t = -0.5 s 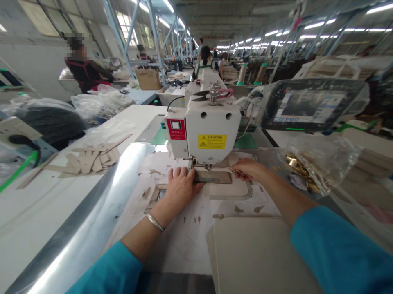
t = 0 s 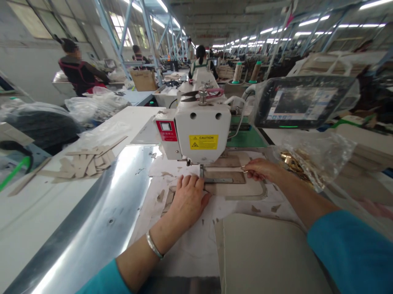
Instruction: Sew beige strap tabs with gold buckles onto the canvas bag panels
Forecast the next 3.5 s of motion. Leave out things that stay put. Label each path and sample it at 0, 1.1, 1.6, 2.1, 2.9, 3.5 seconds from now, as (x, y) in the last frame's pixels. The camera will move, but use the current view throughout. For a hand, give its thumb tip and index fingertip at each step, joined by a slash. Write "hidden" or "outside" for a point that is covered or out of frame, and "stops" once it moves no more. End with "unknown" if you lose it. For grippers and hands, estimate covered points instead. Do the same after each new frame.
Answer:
beige canvas panel with strap tab and buckle: (238, 186) (258, 180) hidden hidden hidden hidden
beige canvas bag panel: (267, 255) outside (285, 288) (282, 190) (230, 185) (230, 185)
beige canvas bag panel: hidden hidden hidden (282, 282) (274, 268) (274, 268)
left hand: (208, 194)/(205, 183) (256, 246)/(255, 248) (246, 234)/(250, 237) (257, 263)/(251, 261) (238, 228)/(224, 203) (235, 219)/(228, 201)
right hand: (241, 169)/(245, 172) (274, 170)/(272, 170) (359, 265)/(347, 232) (299, 180)/(292, 177) unknown

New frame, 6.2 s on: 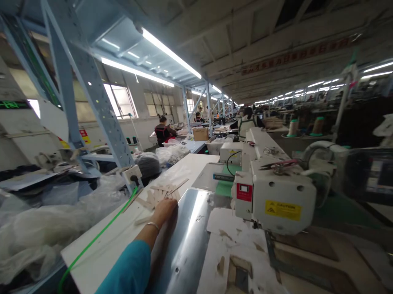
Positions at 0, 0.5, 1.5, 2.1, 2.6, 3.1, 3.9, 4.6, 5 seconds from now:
beige strap tab: (244, 246) (268, 258) hidden (325, 258) (325, 259) stops
gold buckle: hidden hidden hidden hidden (342, 262) (353, 266) (356, 269) stops
long narrow beige strip: (149, 218) (157, 220) stops
left hand: (178, 204)/(177, 206) (256, 261)/(262, 255) (338, 288)/(334, 263) (345, 292)/(317, 249) (338, 290)/(318, 252) stops

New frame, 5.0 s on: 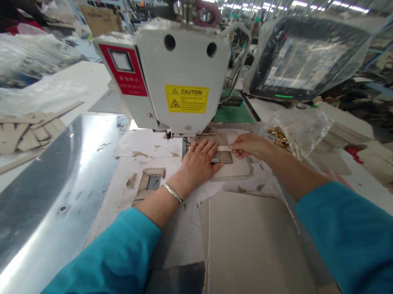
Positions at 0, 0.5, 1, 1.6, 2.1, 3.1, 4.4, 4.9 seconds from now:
beige canvas bag panel: (227, 165) (227, 165) (227, 165) (227, 165) (210, 164) (200, 160) (222, 160) (246, 157)
beige canvas bag panel: (255, 243) (255, 243) (255, 243) (255, 243) (255, 243) (255, 243) (255, 243) (275, 263)
beige strap tab: (221, 149) (208, 149) (211, 149) (212, 147) (197, 148) (188, 143) (210, 146) (240, 148)
gold buckle: (234, 149) (230, 149) (230, 148) (233, 148) (217, 149) (209, 144) (233, 148) hidden
left hand: (221, 163)/(218, 146) (227, 162)/(228, 150) (212, 165)/(201, 153) (203, 168)/(199, 153) (186, 163)/(176, 153) (177, 159)/(167, 150) (233, 207)/(230, 198) (239, 210)/(240, 214)
right hand: (227, 148)/(233, 147) (229, 148)/(232, 147) (230, 148)/(232, 148) (230, 148)/(233, 149) (216, 148)/(217, 150) (207, 144)/(207, 145) (229, 149)/(233, 149) (262, 148)/(265, 149)

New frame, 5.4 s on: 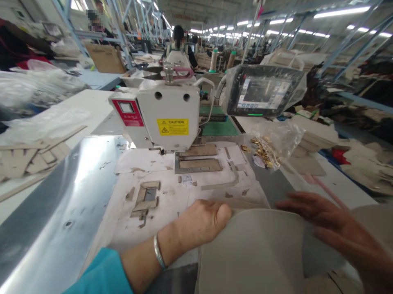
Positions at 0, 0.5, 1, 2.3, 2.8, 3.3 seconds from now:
beige canvas bag panel: (252, 249) (259, 184) hidden (206, 171) stops
left hand: (222, 214)/(224, 218) (233, 235)/(230, 231) (224, 239)/(223, 237) (202, 200)/(204, 185) stops
right hand: (311, 225)/(292, 200) (271, 173)/(268, 166) unknown

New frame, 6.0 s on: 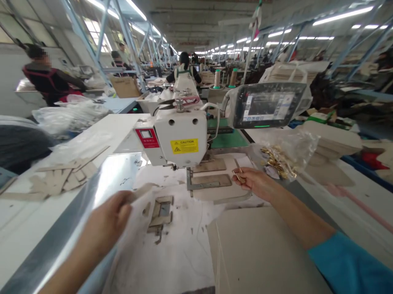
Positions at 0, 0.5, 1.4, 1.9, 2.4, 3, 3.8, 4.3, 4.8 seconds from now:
beige strap tab: (142, 191) (213, 179) (217, 173) stops
gold buckle: (238, 175) (231, 178) (227, 170) (227, 171) (230, 171) (230, 170) (233, 171) stops
left hand: (126, 202)/(132, 197) (224, 186)/(224, 188) (221, 184)/(213, 169) (221, 186)/(212, 170) stops
right hand: (237, 174)/(235, 173) (233, 183)/(227, 183) (221, 169)/(225, 173) (221, 170)/(226, 169) (221, 171)/(232, 172) (222, 170)/(228, 169) (227, 169)/(229, 167) (222, 171)/(229, 168) (223, 173)/(228, 173)

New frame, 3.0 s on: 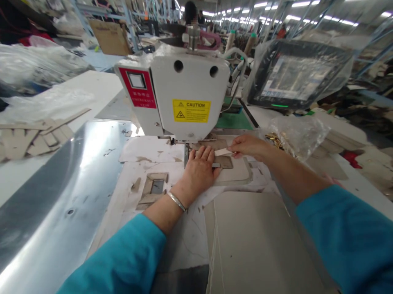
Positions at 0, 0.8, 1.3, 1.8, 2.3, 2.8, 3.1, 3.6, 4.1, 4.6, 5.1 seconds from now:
beige strap tab: (221, 152) (221, 153) (220, 153) (219, 154) (210, 154) stops
left hand: (220, 168)/(214, 151) (219, 168)/(214, 151) (220, 168)/(214, 151) (219, 169)/(216, 152) (228, 167)/(228, 155) (216, 168)/(206, 157) (210, 167)/(205, 156) (239, 167)/(233, 160) (212, 169)/(204, 161) (195, 165)/(195, 156) (197, 162)/(191, 156)

